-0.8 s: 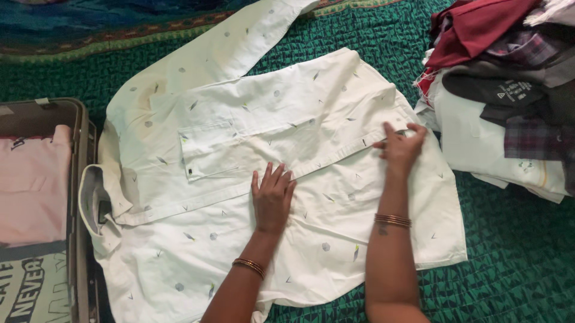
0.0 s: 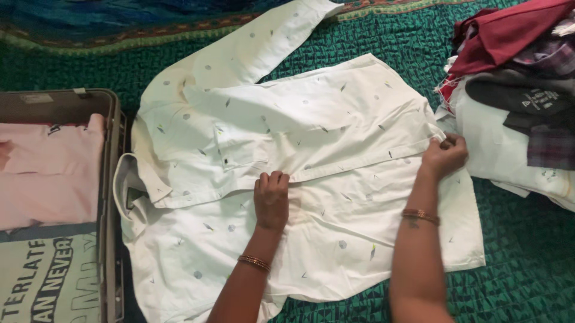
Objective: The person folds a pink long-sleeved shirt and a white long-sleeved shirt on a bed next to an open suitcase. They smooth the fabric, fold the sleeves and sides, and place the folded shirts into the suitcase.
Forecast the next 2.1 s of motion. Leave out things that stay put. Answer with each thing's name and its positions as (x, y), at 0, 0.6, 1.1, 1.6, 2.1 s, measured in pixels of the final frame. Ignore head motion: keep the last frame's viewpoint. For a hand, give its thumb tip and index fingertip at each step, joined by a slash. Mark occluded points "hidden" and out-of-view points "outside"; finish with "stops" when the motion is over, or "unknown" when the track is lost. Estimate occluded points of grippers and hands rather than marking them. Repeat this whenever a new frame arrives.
left hand: (281, 186)/(285, 179) (280, 187)/(288, 175) (216, 189)/(212, 174) (157, 191)/(141, 180) (159, 194)/(139, 171)
right hand: (435, 137)/(445, 135) (447, 141)/(453, 141) (428, 137)/(437, 133) (437, 141)/(444, 134) (445, 146)/(448, 135)

